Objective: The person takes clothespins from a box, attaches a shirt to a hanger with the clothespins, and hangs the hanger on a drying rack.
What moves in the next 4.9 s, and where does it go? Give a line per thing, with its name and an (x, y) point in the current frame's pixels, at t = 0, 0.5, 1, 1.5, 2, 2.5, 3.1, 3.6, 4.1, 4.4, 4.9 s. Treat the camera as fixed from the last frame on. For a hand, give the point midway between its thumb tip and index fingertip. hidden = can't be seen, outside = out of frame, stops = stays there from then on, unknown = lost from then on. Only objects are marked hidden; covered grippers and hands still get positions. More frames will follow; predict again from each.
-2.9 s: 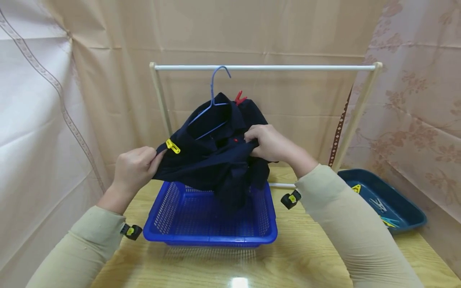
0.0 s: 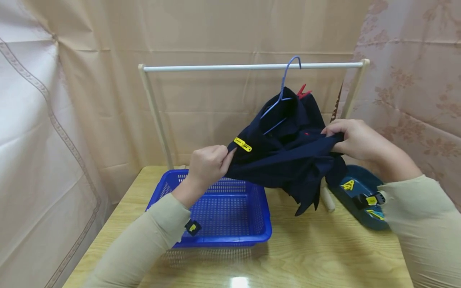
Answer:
dark navy shirt pinned on a blue hanger: (286, 149) (289, 154) (289, 162) (289, 167) (291, 172) stops
left hand: (228, 157) (232, 160) (234, 165) stops
right hand: (327, 146) (325, 152) (325, 165) (330, 178) (329, 197) (323, 209) (322, 205) (327, 189) (335, 155) (349, 133) (362, 116)

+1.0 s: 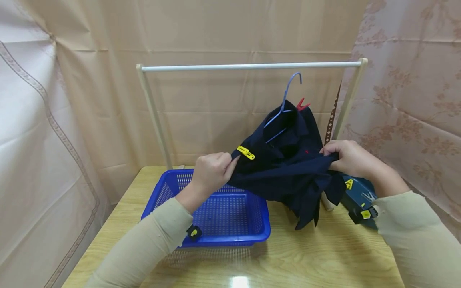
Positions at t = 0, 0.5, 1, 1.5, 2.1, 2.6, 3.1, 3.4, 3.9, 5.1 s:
dark navy shirt pinned on a blue hanger: (287, 162) (288, 167) (290, 172) (291, 176) (290, 176) (288, 174) stops
right hand: (323, 164) (328, 178) (328, 196) (322, 208) (321, 204) (326, 189) (333, 154) (347, 132) (360, 116) (343, 119)

